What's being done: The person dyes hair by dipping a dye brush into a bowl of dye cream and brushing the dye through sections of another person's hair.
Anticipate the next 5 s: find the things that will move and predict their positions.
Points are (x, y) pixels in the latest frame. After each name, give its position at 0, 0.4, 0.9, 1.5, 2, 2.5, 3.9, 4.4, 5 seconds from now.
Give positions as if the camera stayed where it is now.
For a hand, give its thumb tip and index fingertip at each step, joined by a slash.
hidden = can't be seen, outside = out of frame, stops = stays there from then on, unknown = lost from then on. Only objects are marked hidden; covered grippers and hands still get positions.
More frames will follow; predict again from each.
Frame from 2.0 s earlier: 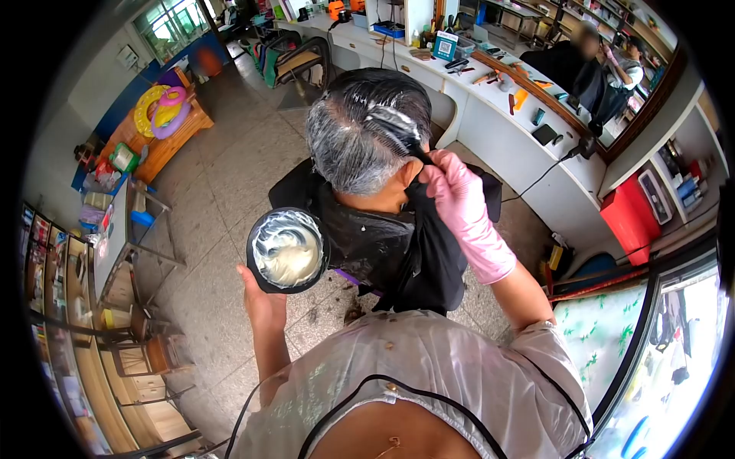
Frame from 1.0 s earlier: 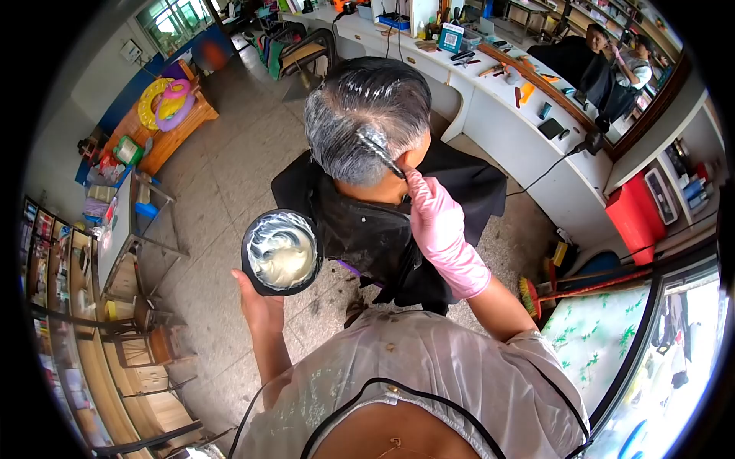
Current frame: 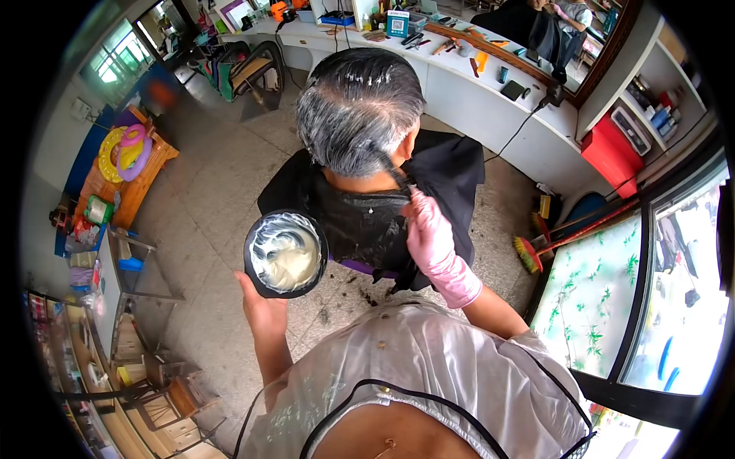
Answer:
black bowl of dye cream: (286, 254) (295, 256) (301, 250) (303, 243) (302, 242) (300, 245) hidden hidden hidden
black dye brush with comb: (396, 177) (352, 229) (329, 262) (385, 187) (381, 160) (408, 135) (406, 156) (412, 151) (383, 180)
left hand: (235, 272)/(261, 247) (247, 273)/(276, 250) (255, 267)/(280, 243) (253, 261)/(281, 241) (249, 257)/(277, 239) (250, 260)/(275, 240) unknown
right hand: (420, 211)/(412, 185) (375, 241)/(366, 237) (355, 262)/(353, 262) (402, 216)/(387, 213) (409, 197)/(395, 164) (426, 185)/(420, 148) (397, 192)/(406, 158) (402, 182)/(410, 155) (382, 214)/(386, 182)

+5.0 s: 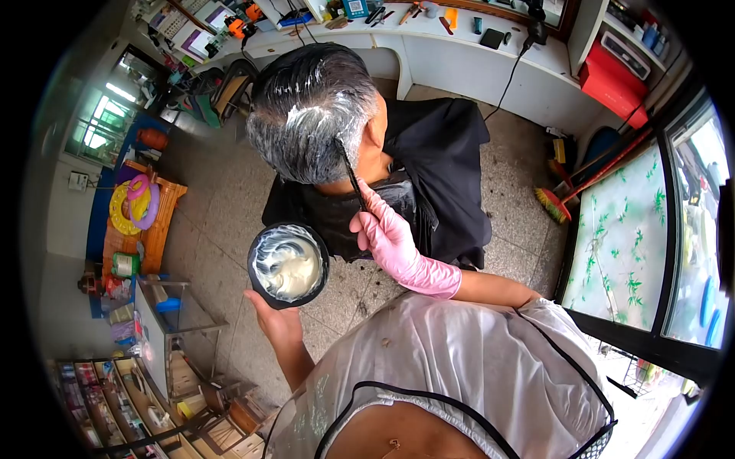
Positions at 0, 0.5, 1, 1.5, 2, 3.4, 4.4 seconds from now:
black bowl of dye cream: hidden hidden (289, 267) (290, 269) (289, 274) (289, 262) (362, 177)
black dye brush with comb: (353, 181) (368, 138) (324, 177) (318, 123) (383, 121) (336, 75) (356, 150)
right hand: (360, 218)/(357, 182) (367, 178)/(367, 148) (377, 191)/(334, 170) (375, 150)/(330, 122) (420, 142)/(399, 126) (351, 76)/(348, 71) (374, 124)/(356, 125)

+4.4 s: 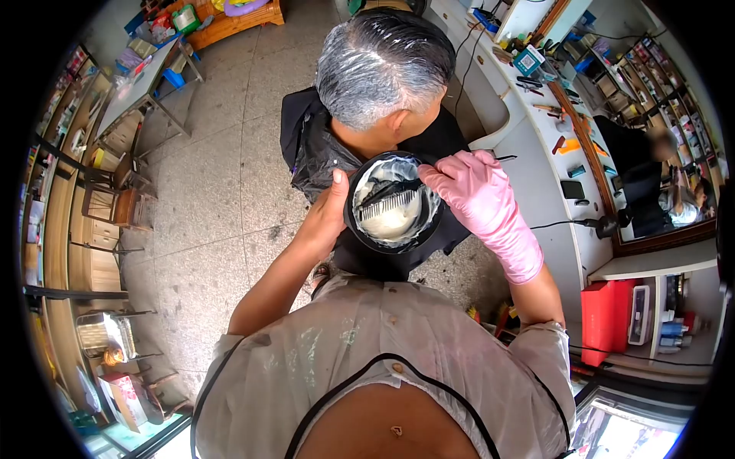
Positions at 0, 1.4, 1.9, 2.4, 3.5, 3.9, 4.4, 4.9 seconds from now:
black bowl of dye cream: (394, 202) (372, 214) (368, 214) (363, 216) stops
black dye brush with comb: (411, 185) (448, 108) (473, 114) (453, 104) (469, 94) (469, 106) (420, 100) (428, 101)
left hand: (335, 167)/(373, 177) (303, 189)/(342, 192) (302, 191)/(339, 194) (298, 196)/(336, 198) (296, 201)/(335, 199) stops
right hand: (440, 185)/(431, 173) (455, 119)/(459, 114) (479, 126)/(483, 119) (474, 111)/(480, 101) (483, 106)/(491, 98) (489, 114)/(496, 104) (447, 96)/(451, 95) (449, 96)/(459, 94)

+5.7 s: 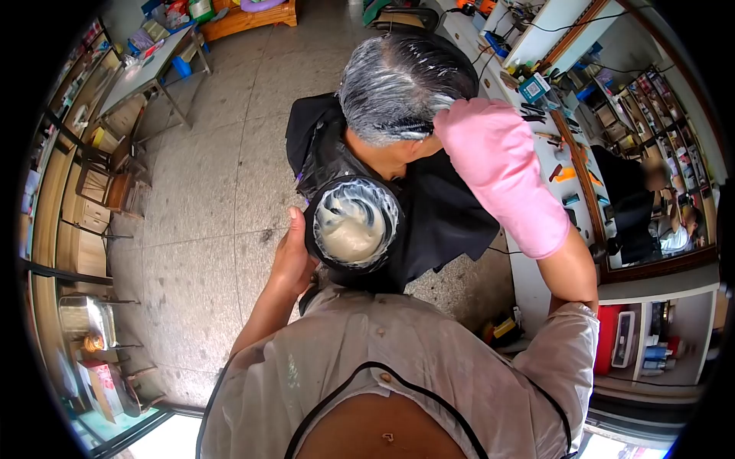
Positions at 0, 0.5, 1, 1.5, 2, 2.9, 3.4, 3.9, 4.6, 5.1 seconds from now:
black dye brush with comb: (427, 129) (414, 112) (455, 119) (532, 104) (498, 146) (501, 125) (548, 130) (464, 146) (464, 147) (466, 151)
right hand: (456, 126)/(456, 127) (432, 120)/(446, 116) (475, 124)/(483, 111) (508, 122)/(502, 109) (476, 142)/(470, 131) (483, 122)/(476, 113) (539, 130)/(527, 130) (478, 163)/(475, 152) (475, 165)/(477, 156) (476, 167)/(479, 158)

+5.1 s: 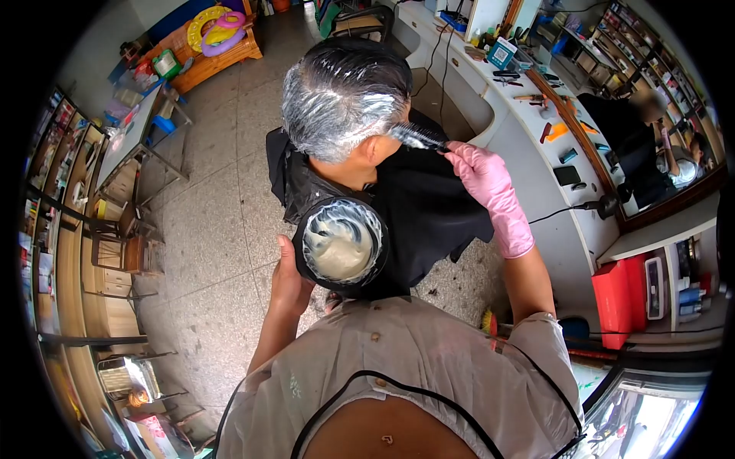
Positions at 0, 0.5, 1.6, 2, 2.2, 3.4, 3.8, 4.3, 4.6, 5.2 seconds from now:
black bowl of dye cream: (341, 243) (341, 244) (338, 245) (339, 244) (342, 244) (370, 240) (406, 210) (412, 208) (413, 207) hidden
black dye brush with comb: (434, 143) (433, 137) (416, 123) (398, 118) (393, 119) (447, 115) (440, 117) (432, 119) (423, 118) (402, 123)
right hand: (449, 156)/(450, 146) (448, 149)/(449, 141) (449, 122)/(448, 118) (436, 112)/(431, 105) (434, 112)/(430, 105) (467, 125)/(466, 117) (466, 123)/(463, 112) (459, 118)/(456, 111) (453, 115)/(451, 108) (436, 117)/(426, 107)

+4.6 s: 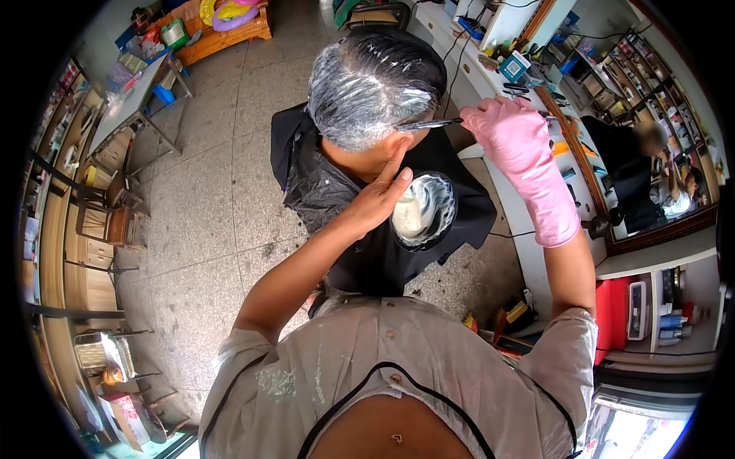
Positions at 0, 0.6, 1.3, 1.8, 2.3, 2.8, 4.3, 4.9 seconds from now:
black bowl of dye cream: (420, 211) hidden hidden hidden (417, 229) (399, 248) (387, 253) (385, 253)
black dye brush with comb: (443, 123) (422, 125) (428, 125) (468, 123) (458, 143) (452, 155) (456, 150) (448, 144)
right hand: (473, 124)/(472, 117) (458, 124)/(448, 112) (459, 122)/(462, 116) (483, 132)/(487, 124) (469, 155)/(474, 147) (474, 174)/(469, 151) (465, 171)/(466, 160) (462, 167)/(462, 153)

